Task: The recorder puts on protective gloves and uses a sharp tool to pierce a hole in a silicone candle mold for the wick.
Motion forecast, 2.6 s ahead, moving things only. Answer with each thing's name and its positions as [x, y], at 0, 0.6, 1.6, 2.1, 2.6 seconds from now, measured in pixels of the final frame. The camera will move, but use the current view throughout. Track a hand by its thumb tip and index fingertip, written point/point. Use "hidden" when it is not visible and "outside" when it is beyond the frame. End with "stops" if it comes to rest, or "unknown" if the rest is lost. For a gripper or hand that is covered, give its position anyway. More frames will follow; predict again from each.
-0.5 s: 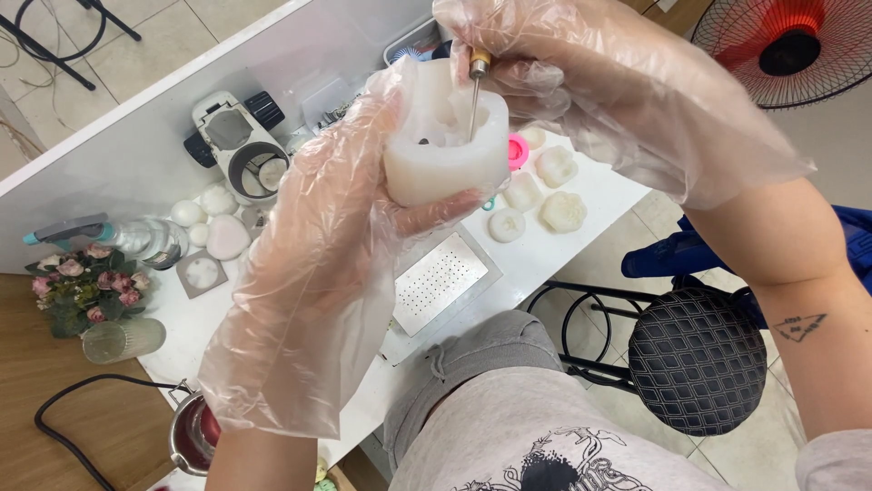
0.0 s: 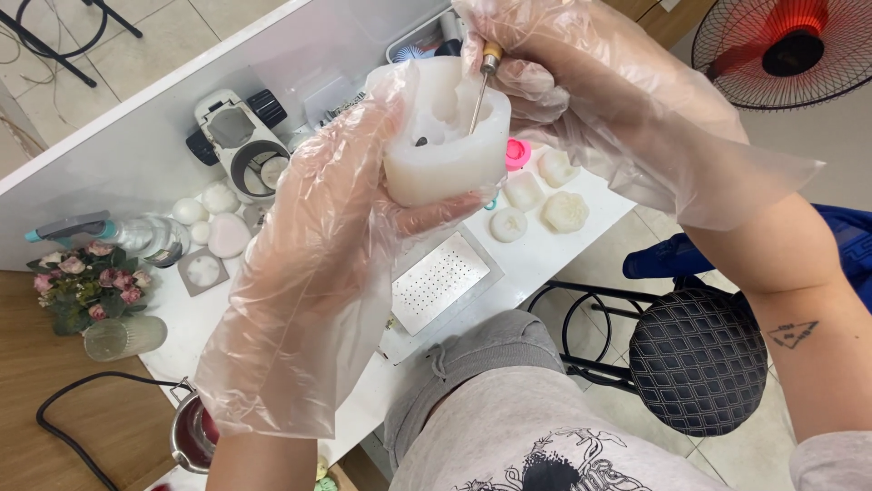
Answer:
white silicone candle mold: [446, 134] [462, 156] [508, 151] [540, 164] [543, 176]
wooden-handled awl: [489, 61] [692, 155] [733, 229] [731, 260] [757, 250]
left hand: [383, 91]/[440, 88] [455, 240]/[393, 87] [481, 346]/[407, 228] [401, 328]/[352, 258] [455, 377]/[393, 271]
right hand: [501, 23]/[486, 70] [652, 104]/[610, 162] [635, 230]/[684, 247] [818, 207]/[844, 218] [708, 197]/[701, 223]

